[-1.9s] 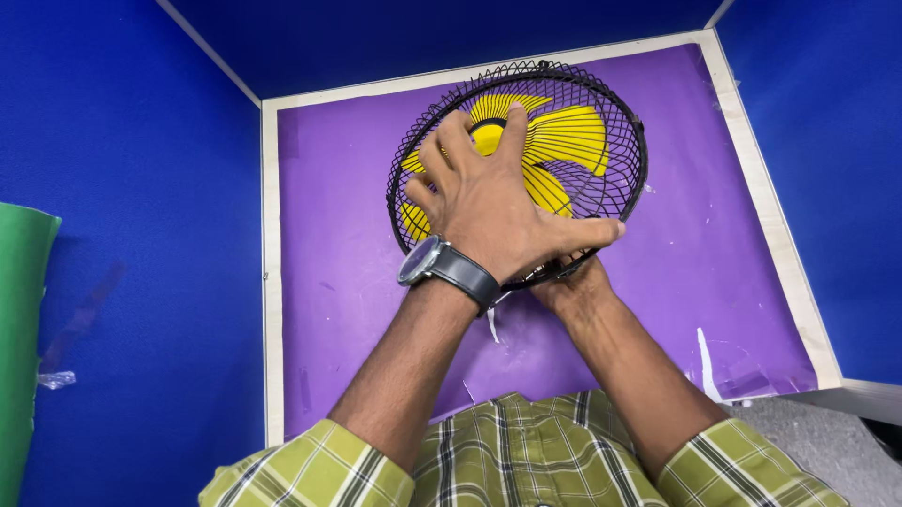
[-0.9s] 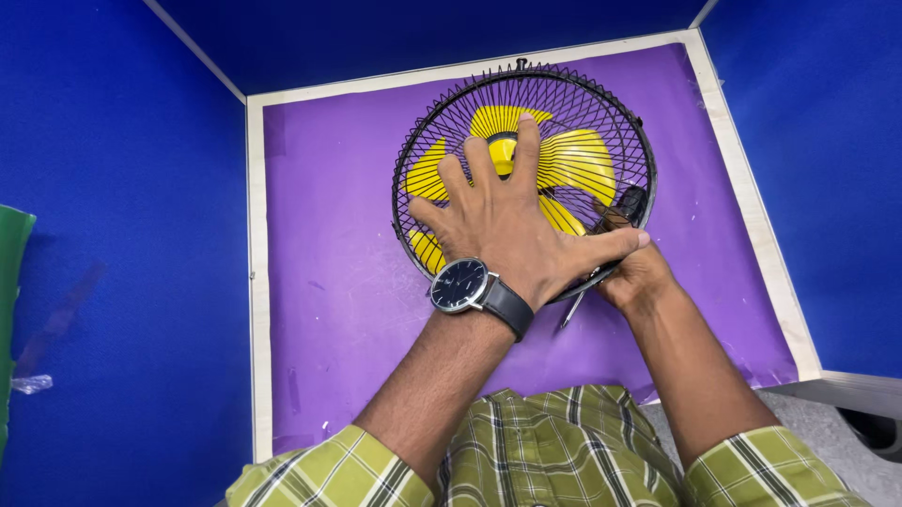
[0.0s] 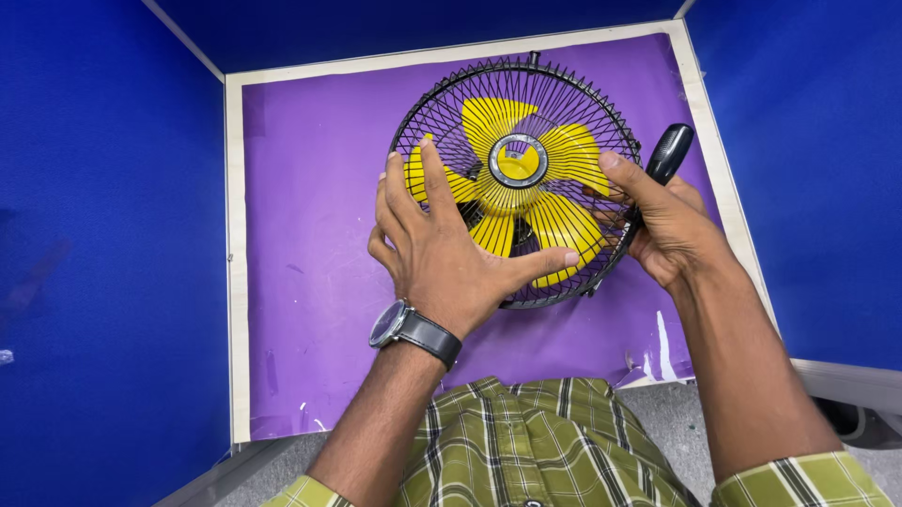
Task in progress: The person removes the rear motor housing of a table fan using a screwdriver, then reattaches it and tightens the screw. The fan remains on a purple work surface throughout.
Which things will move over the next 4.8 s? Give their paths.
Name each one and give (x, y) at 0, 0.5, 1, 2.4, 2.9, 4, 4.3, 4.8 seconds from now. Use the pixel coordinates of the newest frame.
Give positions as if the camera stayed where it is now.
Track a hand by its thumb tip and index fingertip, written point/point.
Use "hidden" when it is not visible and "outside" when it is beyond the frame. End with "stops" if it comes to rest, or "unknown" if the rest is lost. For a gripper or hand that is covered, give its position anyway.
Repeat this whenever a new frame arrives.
table fan with yellow blades and black cage: (516, 182) (503, 196) (504, 208) (502, 206) (510, 194) (522, 193) stops
black-handled screwdriver: (638, 208) (622, 216) (624, 219) (616, 169) (613, 170) (633, 185) stops
left hand: (561, 258)/(421, 148) (556, 284)/(403, 183) (554, 294)/(400, 206) (560, 271)/(404, 189) (473, 368)/(437, 343) (264, 279)/(243, 261) (299, 265)/(294, 258) (384, 227)/(386, 224)
right hand: (610, 159)/(600, 165) (595, 176)/(584, 173) (589, 190)/(581, 177) (528, 202)/(605, 143) (533, 197)/(597, 154) (547, 195)/(565, 169) (545, 202)/(565, 173) (545, 208)/(569, 174)

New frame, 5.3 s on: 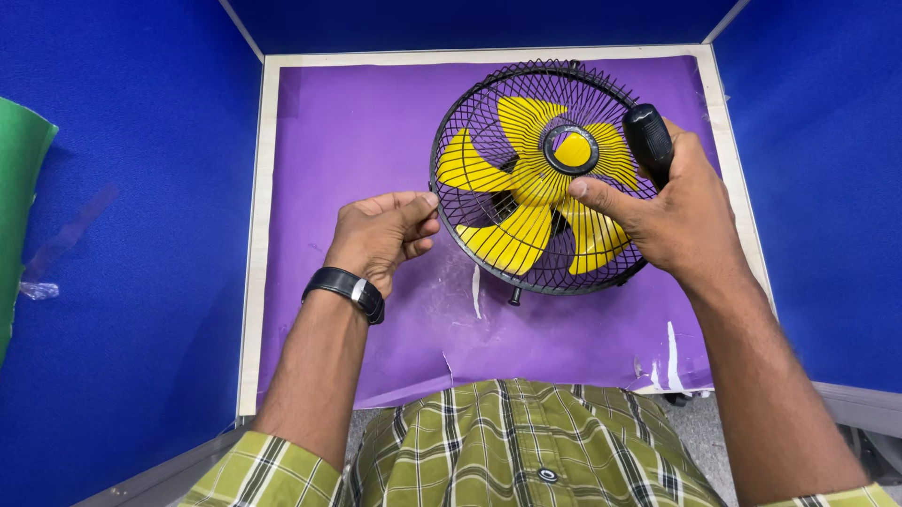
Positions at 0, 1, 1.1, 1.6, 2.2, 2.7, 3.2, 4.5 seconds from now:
black-handled screwdriver: (660, 175) (621, 176) (625, 177) (638, 182) (642, 180) (703, 203) (698, 217) (695, 215)
left hand: (431, 198)/(433, 201) (439, 239)/(444, 240) (437, 241)/(446, 238) (440, 240)/(450, 242) (410, 172)/(426, 189) (422, 182)/(423, 202) (422, 174)/(426, 195) (419, 175)/(422, 201)
right hand: (571, 190)/(600, 147) (568, 182)/(603, 179) (567, 182)/(601, 172) (572, 187)/(597, 156) (575, 181)/(602, 139) (643, 161)/(676, 185) (655, 173)/(683, 197) (650, 171)/(681, 200)

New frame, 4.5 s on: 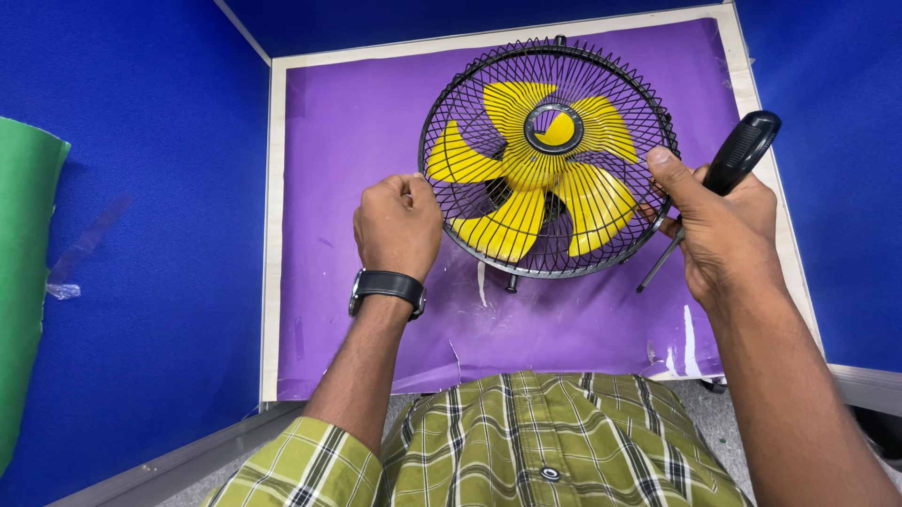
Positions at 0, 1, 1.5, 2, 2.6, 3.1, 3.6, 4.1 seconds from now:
table fan with yellow blades and black cage: (547, 159) (548, 157) (550, 157) (544, 159) (546, 160) (547, 160) (555, 155) (568, 177)
black-handled screwdriver: (705, 201) (705, 200) (717, 197) (727, 200) (706, 199) (705, 202) (716, 214) (746, 183)
left hand: (417, 175)/(422, 201) (428, 193)/(430, 202) (413, 190)/(427, 196) (420, 193)/(418, 191) (430, 212)/(418, 171) (427, 210)/(412, 210) (426, 136)/(415, 163) (475, 238)/(464, 267)
right hand: (656, 158)/(690, 186) (662, 154)/(695, 185) (663, 156)/(699, 175) (666, 159)/(708, 172) (645, 172)/(683, 190) (647, 174)/(690, 198) (650, 170)/(676, 182) (695, 126)/(717, 153)

